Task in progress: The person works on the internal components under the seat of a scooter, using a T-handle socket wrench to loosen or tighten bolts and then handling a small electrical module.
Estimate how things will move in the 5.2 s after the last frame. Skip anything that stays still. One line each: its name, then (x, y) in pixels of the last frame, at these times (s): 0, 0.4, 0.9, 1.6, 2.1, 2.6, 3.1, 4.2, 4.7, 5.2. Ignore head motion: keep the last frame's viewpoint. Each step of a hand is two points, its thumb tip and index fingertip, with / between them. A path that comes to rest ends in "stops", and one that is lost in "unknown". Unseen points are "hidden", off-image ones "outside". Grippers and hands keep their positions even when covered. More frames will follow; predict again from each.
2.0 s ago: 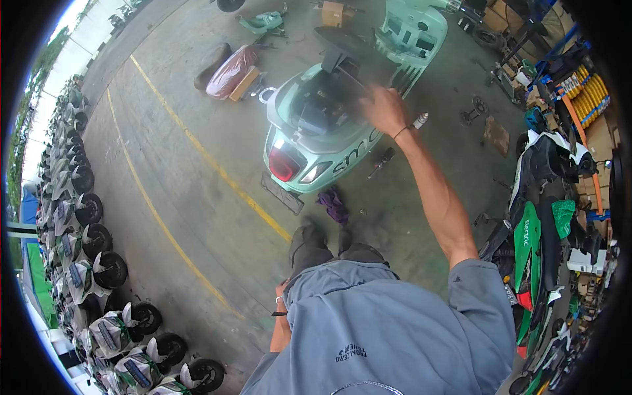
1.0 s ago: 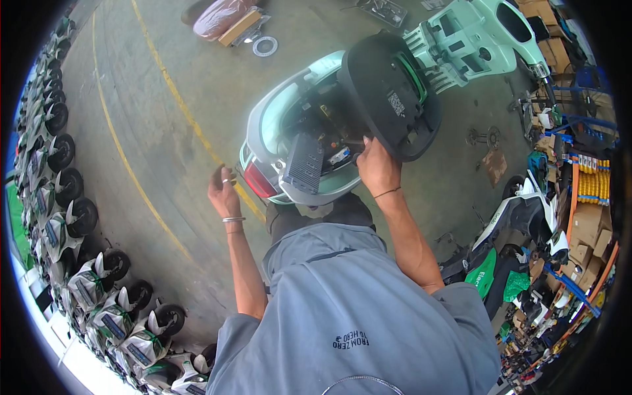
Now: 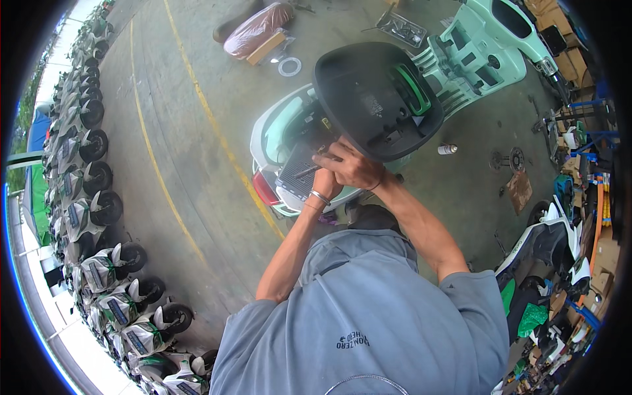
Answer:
black under-seat storage tub: (378, 101) (378, 101) (378, 101) (378, 101) (378, 101) (378, 101) (378, 101) (371, 115) (367, 115) (373, 112)
small T-handle socket wrench: (311, 169) (315, 169) (357, 205) (356, 167) (335, 185) (346, 161) (330, 149) (494, 70) (452, 148) (452, 148)
left hand: (346, 170)/(345, 157) (349, 166)/(346, 153) (361, 179)/(362, 163) (348, 125)/(353, 119) (347, 133)/(340, 121) (331, 148)/(325, 129) (307, 136)/(306, 129) (282, 160)/(290, 159) (283, 157)/(293, 157) (283, 159)/(301, 154)
right hand: (334, 167)/(319, 160) (327, 159)/(319, 143) (352, 194)/(351, 167) (355, 199)/(357, 176) (332, 201)/(321, 189) (357, 151)/(343, 141) (346, 157)/(342, 149) (525, 66)/(514, 65) (454, 113)/(461, 107) (401, 99)/(406, 81)

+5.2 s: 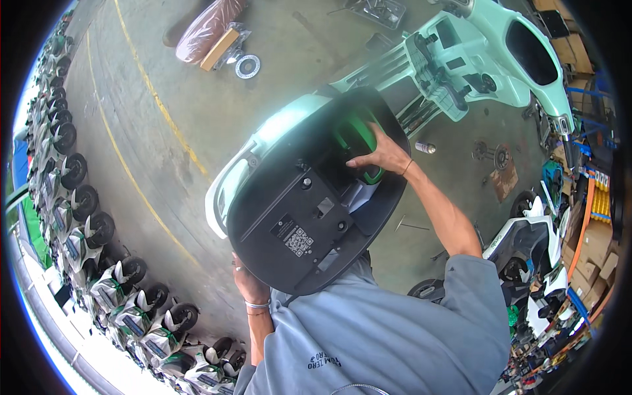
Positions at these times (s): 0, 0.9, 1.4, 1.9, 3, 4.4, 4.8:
black under-seat storage tub: (318, 191) (299, 181) (355, 100) (357, 93) (316, 224) stops
large T-handle socket wrench: (291, 299) (290, 284) (276, 281) (276, 282) (280, 289) (301, 235) (293, 222)
left hand: (235, 255)/(250, 244) (244, 261)/(256, 245) (241, 260)/(261, 244) (241, 260)/(262, 245) (255, 261)/(276, 267) (298, 234)/(305, 223) (292, 221)/(297, 207)
right hand: (353, 166)/(367, 122) (334, 151)/(348, 135) (369, 127)/(373, 135) (376, 113)/(377, 123) (282, 302)/(280, 276) (295, 244)/(308, 237) (280, 236)/(287, 223)

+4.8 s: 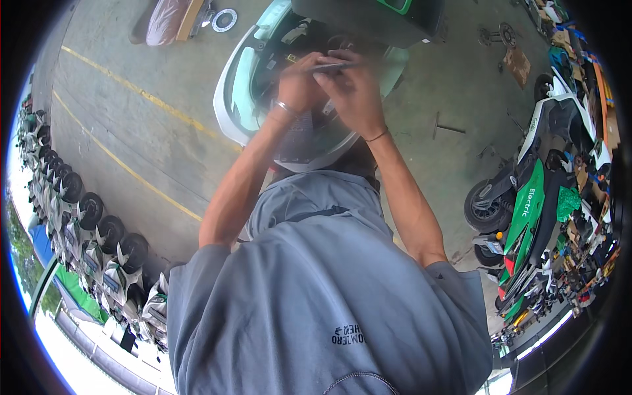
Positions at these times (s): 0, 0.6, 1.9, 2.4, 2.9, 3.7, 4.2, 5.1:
large T-handle socket wrench: (331, 66) (327, 67) (342, 68) (327, 69) (358, 62) (460, 91) (450, 93) (358, 75)
left hand: (329, 77)/(329, 55) (329, 82)/(330, 75) (330, 81)/(333, 70) (311, 94)/(312, 83) (302, 85)/(300, 77) (315, 99)/(308, 84) (318, 101)/(313, 83) (310, 101)/(311, 86)
right hand: (321, 77)/(325, 62) (317, 65)/(323, 45) (328, 71)/(329, 58) (328, 76)/(328, 64) (351, 72)/(351, 63) (441, 86)/(440, 78) (431, 89)/(431, 82) (363, 94)/(360, 80)

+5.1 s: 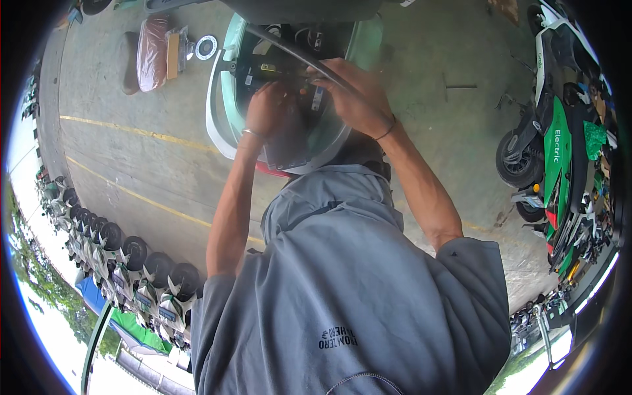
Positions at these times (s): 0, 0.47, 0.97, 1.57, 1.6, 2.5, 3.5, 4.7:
large T-handle socket wrench: (314, 65) (252, 113) (235, 97) (237, 96) (240, 98) (321, 84) (298, 124) (288, 116)
grey finned controller module: (286, 143) (286, 143) (286, 143) (286, 143) (286, 143) (286, 143) (288, 158) (279, 167)
left hand: (294, 103)/(290, 88) (274, 113)/(278, 99) (260, 107)/(256, 98) (269, 103)/(265, 95) (270, 103)/(266, 95) (294, 108)/(283, 94) (284, 113)/(277, 106) (287, 124)/(287, 106)
right hand: (328, 82)/(318, 70) (283, 109)/(276, 97) (275, 103)/(276, 90) (276, 92)/(277, 76) (276, 91)/(277, 76) (328, 91)/(313, 83) (311, 133)/(296, 119) (286, 129)/(269, 117)

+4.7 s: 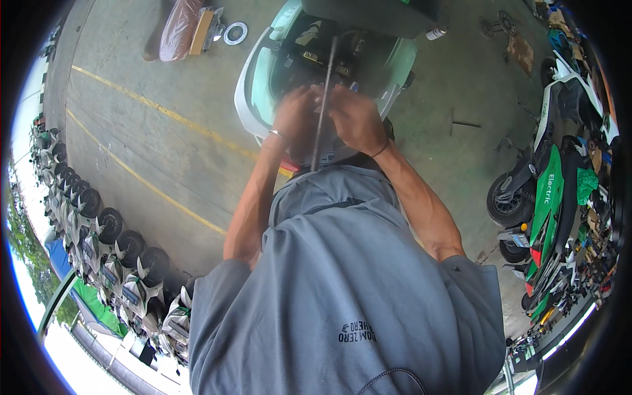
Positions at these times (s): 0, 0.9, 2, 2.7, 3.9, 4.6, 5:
large T-handle socket wrench: (324, 102) (322, 111) (326, 98) (306, 105) (272, 113) (305, 113) (351, 103)
grey finned controller module: (308, 146) (315, 149) (301, 157) (299, 147) stops
left hand: (315, 113)/(319, 96) (332, 119)/(333, 100) (319, 124)/(317, 106) (331, 121)/(338, 101) (304, 128)/(304, 118) (320, 121)/(317, 109) (329, 113)/(326, 96)
right hand: (326, 108)/(315, 92) (327, 104)/(321, 89) (332, 115)/(329, 76) (319, 118)/(314, 92) (299, 123)/(297, 105) (314, 114)/(308, 96) (336, 108)/(325, 97)

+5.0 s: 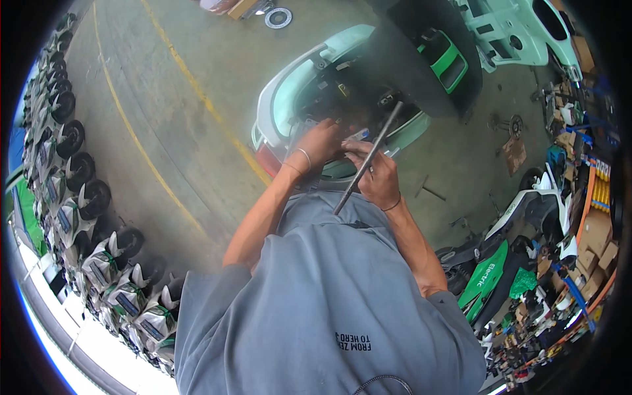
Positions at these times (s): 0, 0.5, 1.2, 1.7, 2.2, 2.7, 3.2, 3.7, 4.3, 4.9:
large T-handle socket wrench: (368, 158) (377, 46) (363, 72) (372, 73) (357, 56) (356, 61) (341, 60) (375, 59) (372, 52) (325, 75)
grey finned controller module: (304, 170) (304, 170) (304, 170) (304, 170) (304, 170) (304, 170) (304, 170) (304, 170) (304, 170) (296, 158)
left hand: (337, 147)/(342, 132) (339, 119)/(330, 113) (349, 92)/(337, 66) (344, 85)/(341, 73) (350, 86)/(343, 61) (349, 84)/(342, 63) (345, 75)/(335, 58) (348, 79)/(338, 68) (350, 123)/(341, 117) (333, 125)/(329, 118)
right hand: (354, 156)/(352, 144) (354, 48)/(358, 42) (341, 66)/(339, 59) (337, 76)/(335, 63) (335, 67)/(337, 57) (326, 69)/(325, 56) (330, 69)/(329, 56) (342, 63)/(343, 57) (346, 59)/(342, 54) (306, 84)/(303, 77)

